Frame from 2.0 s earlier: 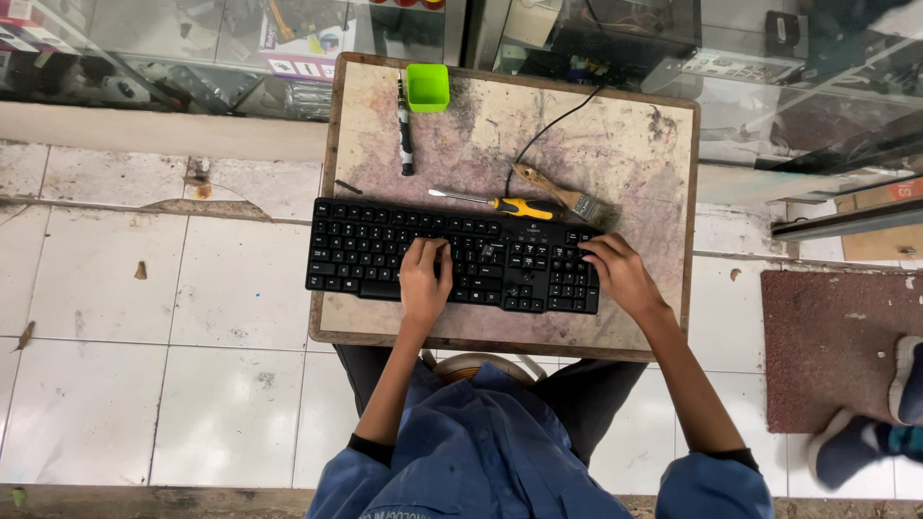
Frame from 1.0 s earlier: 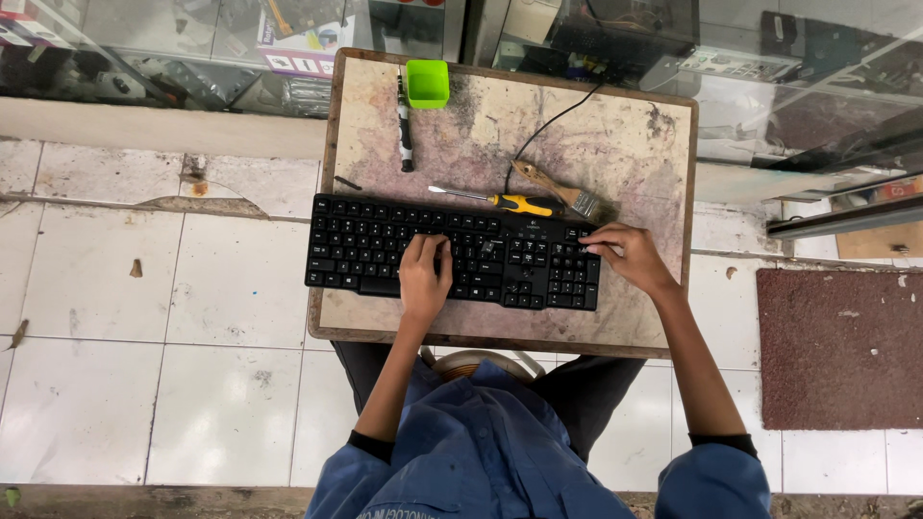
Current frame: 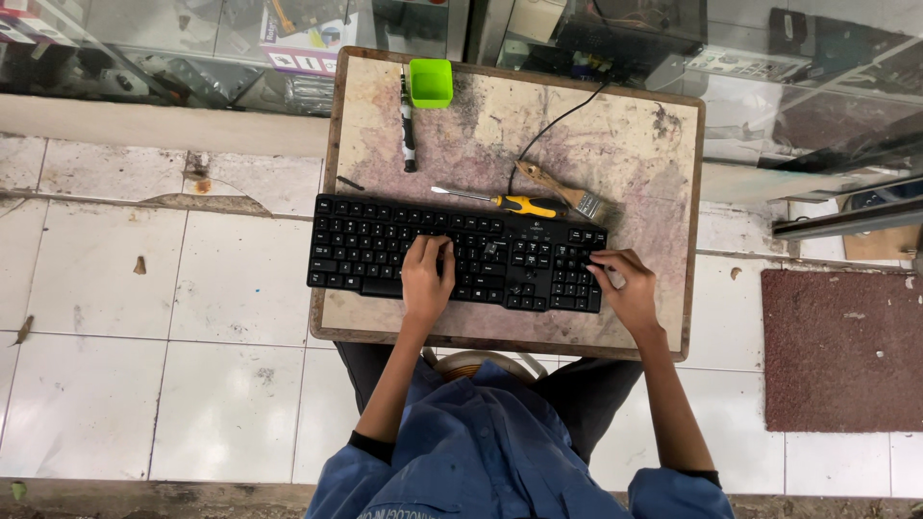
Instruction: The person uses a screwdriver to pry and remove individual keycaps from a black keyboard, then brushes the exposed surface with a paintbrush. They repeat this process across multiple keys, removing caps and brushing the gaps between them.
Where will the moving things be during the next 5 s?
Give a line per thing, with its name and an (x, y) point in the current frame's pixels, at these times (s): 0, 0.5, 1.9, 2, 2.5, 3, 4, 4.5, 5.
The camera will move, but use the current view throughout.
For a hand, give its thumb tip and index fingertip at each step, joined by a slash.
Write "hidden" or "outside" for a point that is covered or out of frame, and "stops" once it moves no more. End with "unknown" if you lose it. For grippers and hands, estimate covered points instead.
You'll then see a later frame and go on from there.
right hand: (590, 265)/(589, 260) (599, 266)/(592, 254) (586, 266)/(583, 254) (589, 258)/(585, 249) (590, 256)/(582, 255) (588, 255)/(586, 242) (584, 257)/(579, 253) (576, 256)/(583, 243) (566, 265)/(570, 220)

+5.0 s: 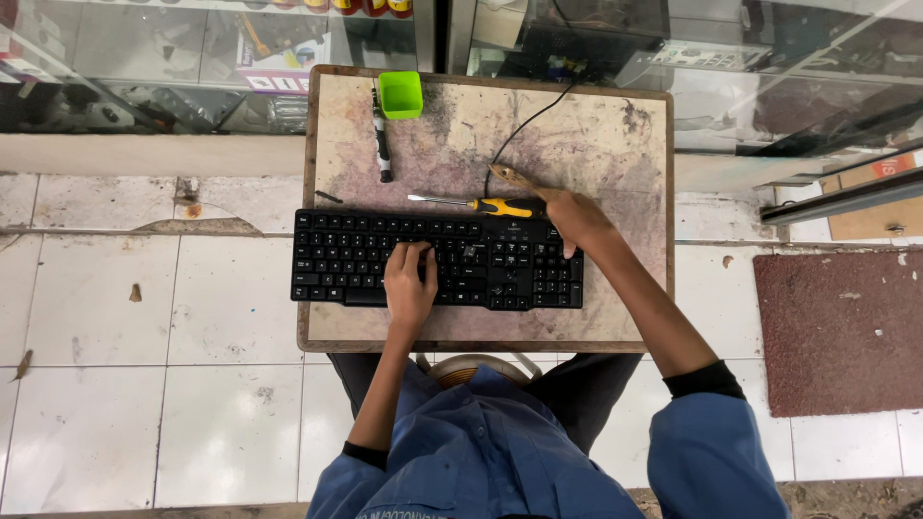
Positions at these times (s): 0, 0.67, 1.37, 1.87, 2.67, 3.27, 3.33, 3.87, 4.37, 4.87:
right hand: (548, 265)/(550, 220) (547, 256)/(574, 244) (540, 274)/(535, 268) (498, 293)/(494, 291) (547, 266)/(546, 258) (539, 262)/(541, 253) (540, 262)/(542, 255) (538, 259)/(538, 256) stops

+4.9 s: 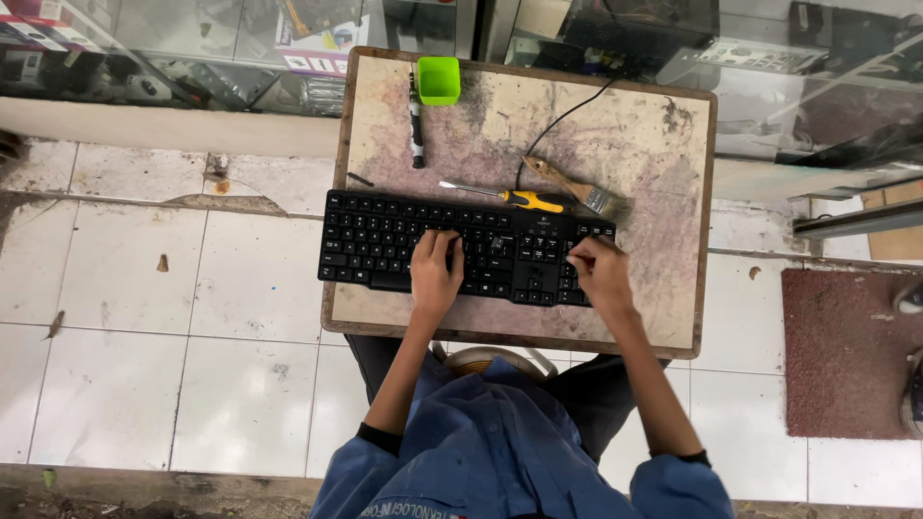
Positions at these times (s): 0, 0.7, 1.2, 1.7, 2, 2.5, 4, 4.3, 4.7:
right hand: (563, 261)/(569, 259) (538, 277)/(541, 263) (577, 261)/(580, 251) (577, 262)/(580, 254) (578, 263)/(582, 255) (579, 264)/(585, 256) (576, 258)/(584, 253) (518, 243)/(512, 230) (558, 248)/(580, 223)

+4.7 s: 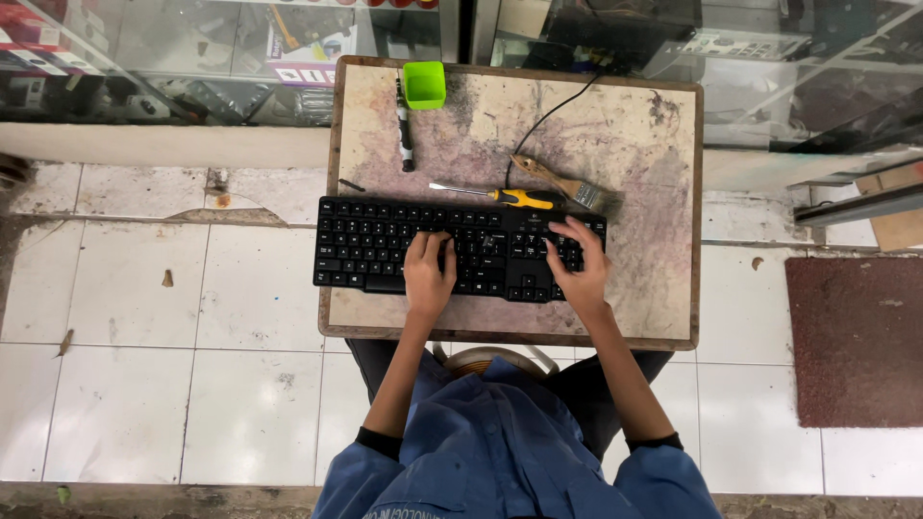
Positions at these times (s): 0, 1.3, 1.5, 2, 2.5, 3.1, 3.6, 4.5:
yellow-handled screwdriver: (499, 195) (499, 195) (499, 195) (499, 195) (499, 195) (596, 232) (573, 306) (591, 277)
left hand: (447, 242)/(449, 240) (521, 285)/(522, 273) (520, 284)/(521, 273) (518, 281)/(520, 272) (517, 282)/(520, 273) (493, 269)/(508, 284) (538, 248)/(554, 232) (544, 251)/(567, 233)
right hand: (549, 242)/(568, 216) (541, 282)/(544, 265) (569, 246)/(575, 234) (552, 241)/(566, 237) (550, 238)/(565, 228) (593, 263)/(599, 250) (566, 340)/(578, 308) (587, 296)/(589, 276)

